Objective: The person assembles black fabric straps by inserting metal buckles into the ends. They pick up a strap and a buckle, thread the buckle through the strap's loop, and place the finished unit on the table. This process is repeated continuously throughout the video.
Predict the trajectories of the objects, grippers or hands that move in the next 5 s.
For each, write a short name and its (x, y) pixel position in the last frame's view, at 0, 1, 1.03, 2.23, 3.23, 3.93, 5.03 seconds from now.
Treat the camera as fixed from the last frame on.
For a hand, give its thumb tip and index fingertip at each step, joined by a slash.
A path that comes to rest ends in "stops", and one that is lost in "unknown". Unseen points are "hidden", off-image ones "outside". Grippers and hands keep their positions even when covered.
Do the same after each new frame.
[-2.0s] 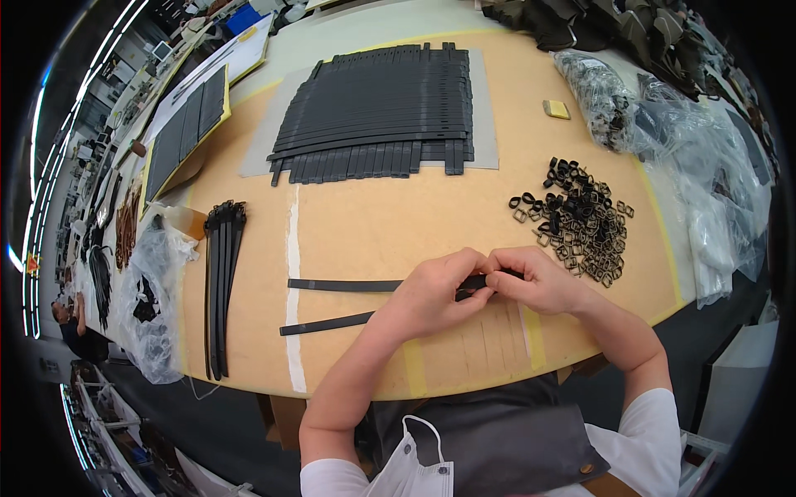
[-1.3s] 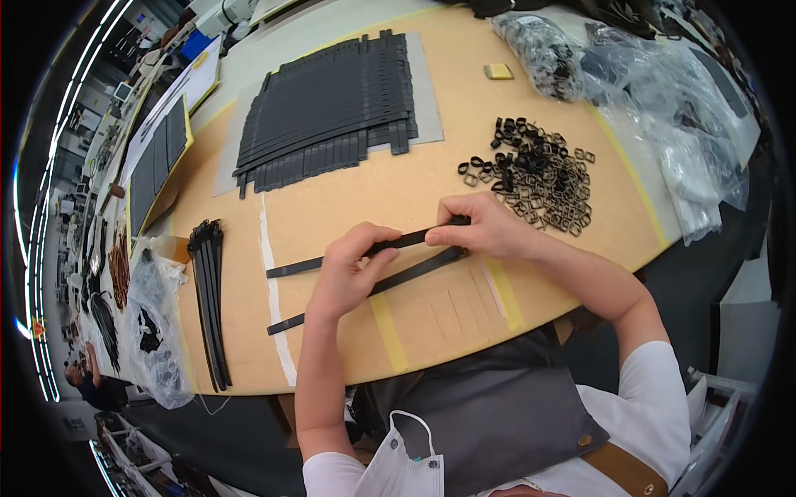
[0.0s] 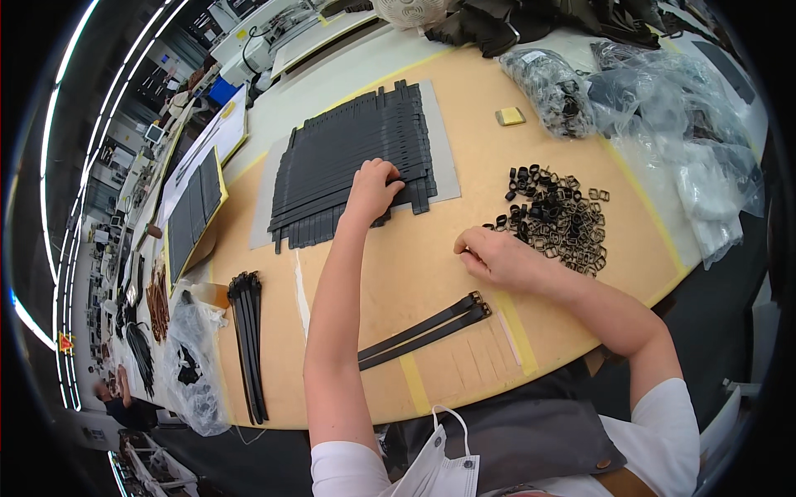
black slotted strap: (336, 204) (335, 226) (338, 240) (382, 323) (381, 323) (371, 323) (383, 320)
small black keeper loop: (463, 252) hidden hidden (444, 289) (446, 292) (435, 292) (442, 294)
left hand: (400, 184)/(396, 177) (365, 214)/(364, 210) (377, 229)/(375, 224) (453, 299)/(447, 277) (449, 299)/(445, 287) stops
right hand: (465, 258)/(464, 249) (461, 265)/(465, 258) (461, 264)/(466, 258) (452, 294)/(450, 285) (453, 291)/(461, 288) (462, 283)/(469, 279) (465, 290)/(468, 280)

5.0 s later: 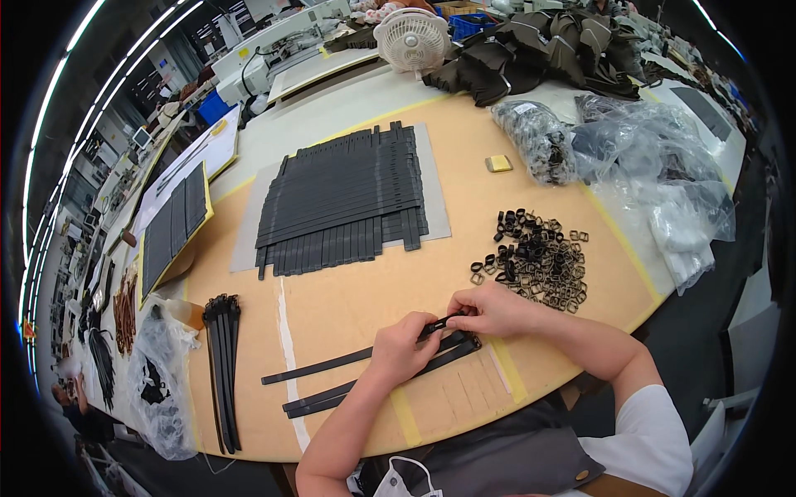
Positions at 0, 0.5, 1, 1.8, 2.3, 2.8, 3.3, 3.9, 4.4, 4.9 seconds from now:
left hand: (440, 334)/(432, 321) (439, 329)/(435, 319) (400, 391)/(398, 371) (383, 426)/(381, 421) (383, 423)/(382, 420) (386, 422)/(384, 420) (387, 424)/(385, 421) (389, 426)/(387, 422) (412, 332)/(408, 321) (436, 325)/(429, 315)
right hand: (452, 325)/(455, 316) (461, 319)/(464, 310) (569, 484)/(572, 489) (543, 435)/(543, 434) outside outside outside outside (453, 298)/(448, 289) (447, 312)/(449, 308)

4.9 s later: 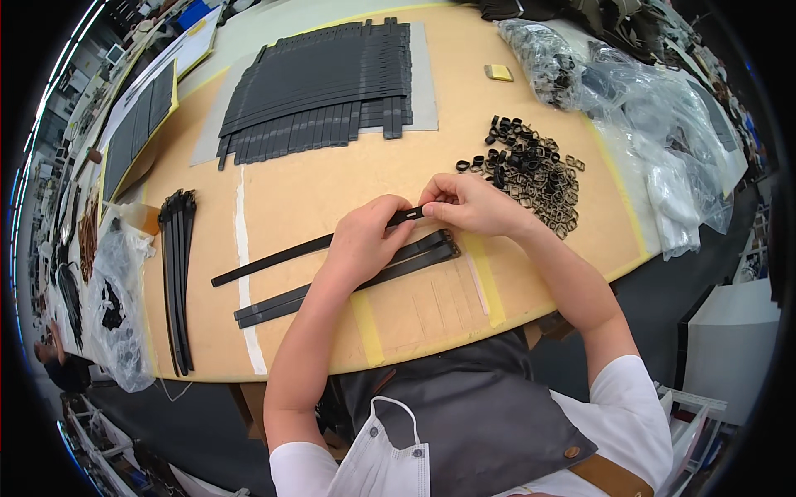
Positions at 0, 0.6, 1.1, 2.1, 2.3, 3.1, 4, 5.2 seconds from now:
black slotted strap: (332, 240) (327, 242) (324, 244) (316, 244) (314, 244) (311, 245) (328, 252) (330, 251)
metal buckle: (464, 179) (464, 179) (462, 179) (424, 192) (423, 195) (415, 191) (411, 216) (413, 224)
small black keeper loop: (399, 216) (394, 214) (391, 216) (380, 217) (378, 215) (374, 210) hidden hidden
left hand: (411, 224)/(404, 212) (404, 220)/(400, 204) (403, 222)/(397, 208) (390, 222)/(384, 209) (389, 220)/(385, 207) (391, 210)/(383, 198) (410, 232)/(403, 217) (408, 238)/(405, 219)
right hand: (425, 211)/(427, 208) (470, 166)/(464, 154) (472, 170)/(470, 159) (435, 190)/(435, 184) (427, 198)/(430, 193) (423, 184)/(423, 183) (413, 223)/(411, 209) (417, 228)/(413, 220)

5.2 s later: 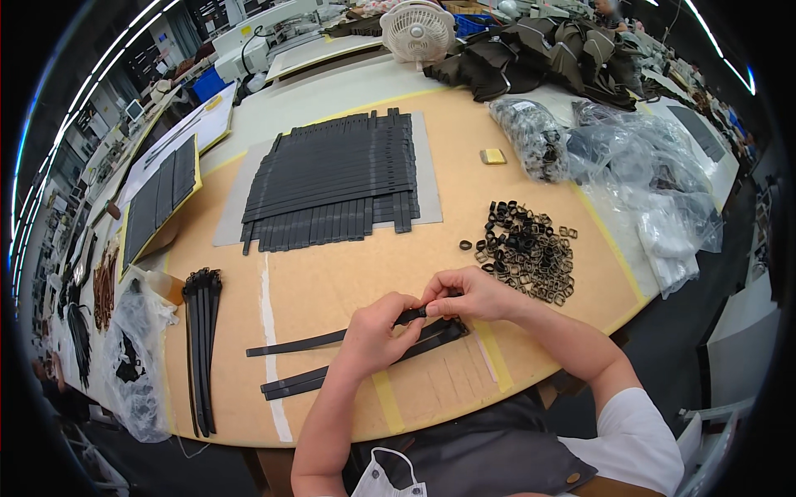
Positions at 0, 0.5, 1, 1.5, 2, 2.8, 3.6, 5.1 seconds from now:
metal buckle: (425, 309) (423, 308) (424, 312) (423, 310) (423, 313) (419, 312) (430, 307) (448, 309)
right hand: (428, 312)/(424, 305) (428, 312)/(425, 303) (429, 312)/(427, 303) (429, 312)/(428, 303) (430, 313)/(431, 305) (426, 313)/(428, 307) (452, 277)/(436, 287) (428, 315)/(434, 318)

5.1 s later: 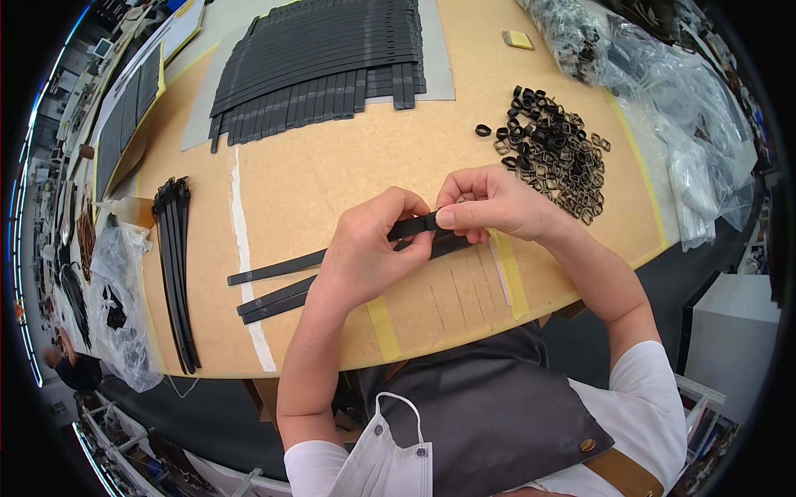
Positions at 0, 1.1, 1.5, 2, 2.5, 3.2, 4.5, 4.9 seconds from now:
black slotted strap: (348, 248) (347, 255) (347, 255) (347, 249) (350, 249) (345, 221) (358, 255) (358, 255)
black slotted strap: hidden hidden hidden hidden hidden hidden (330, 125) (318, 211)
small black keeper loop: (483, 130) (483, 130) (483, 130) (483, 130) (483, 130) (483, 130) (483, 130) (467, 134)
left hand: (424, 233)/(420, 216) (425, 233)/(418, 217) (427, 234)/(418, 217) (429, 238)/(425, 222) (432, 242)/(433, 213) (400, 220)/(404, 202) (303, 133)/(323, 97) (404, 178)/(402, 156)
right hand: (437, 217)/(443, 220) (434, 221)/(444, 221) (433, 220)/(443, 220) (435, 227)/(442, 228) (435, 229)/(442, 235) (424, 214)/(443, 223) (444, 109)/(443, 110) (470, 131)/(461, 117)

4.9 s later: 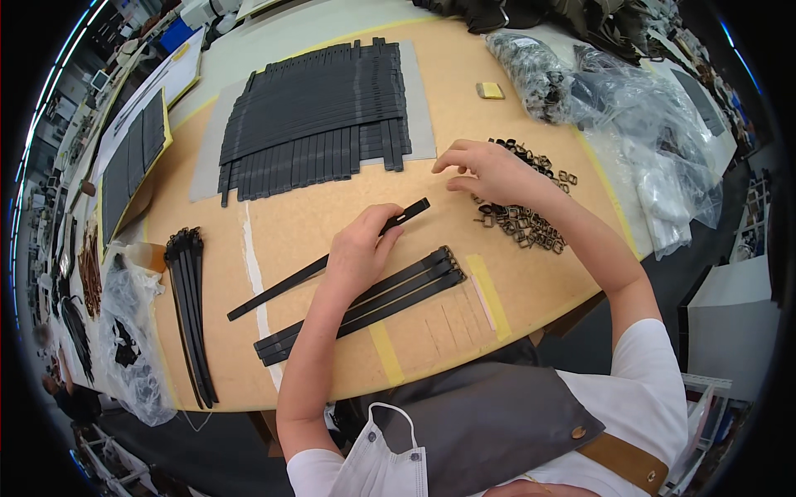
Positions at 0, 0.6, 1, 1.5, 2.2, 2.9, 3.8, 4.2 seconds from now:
metal buckle: hidden hidden hidden hidden hidden (483, 198) (466, 221) (420, 208)
small black keeper loop: (450, 190) (422, 202) (420, 204) (411, 216) (409, 227) (387, 240) (389, 244) (380, 239)
left hand: (400, 230)/(397, 212) (390, 231)/(389, 217) (392, 234)/(392, 222) (397, 237)/(398, 223) (400, 245)/(396, 225) (396, 245)/(392, 233) (400, 248)/(395, 236) (399, 239)/(389, 229)
right hand: (453, 184)/(445, 172) (426, 206)/(415, 195) (424, 202)/(416, 195) (417, 212)/(417, 202) (416, 223)/(407, 208) (480, 184)/(480, 180) (466, 214)/(471, 213) (424, 194)/(416, 195)

